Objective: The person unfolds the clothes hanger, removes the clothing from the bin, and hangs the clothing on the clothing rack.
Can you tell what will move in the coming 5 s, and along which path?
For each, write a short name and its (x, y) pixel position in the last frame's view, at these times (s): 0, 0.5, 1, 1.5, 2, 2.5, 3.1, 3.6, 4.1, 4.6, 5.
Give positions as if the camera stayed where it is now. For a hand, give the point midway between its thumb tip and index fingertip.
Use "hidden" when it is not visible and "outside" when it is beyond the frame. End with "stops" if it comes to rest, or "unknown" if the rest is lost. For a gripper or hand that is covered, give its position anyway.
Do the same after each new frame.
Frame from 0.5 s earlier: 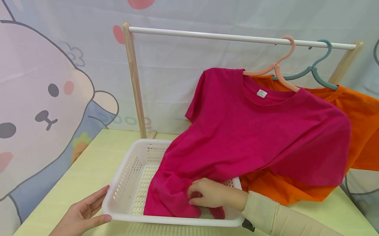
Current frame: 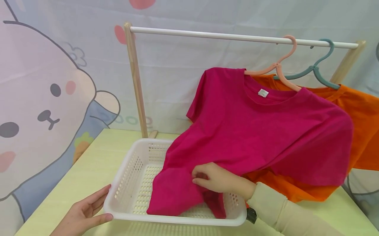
magenta T-shirt: (262, 129) (264, 129) (268, 127) (267, 134) (266, 138) (267, 124) (269, 119) (268, 127) stops
right hand: (192, 178) (207, 152) (225, 128) (247, 109) (250, 118) (244, 129) (245, 125) (232, 132) (221, 152) (222, 156) (224, 152)

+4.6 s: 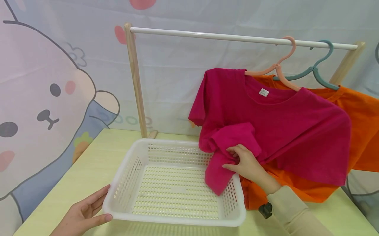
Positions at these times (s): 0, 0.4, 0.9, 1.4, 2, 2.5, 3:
right hand: (221, 156) (224, 152) (227, 147) (229, 143) (232, 127) (231, 128) unknown

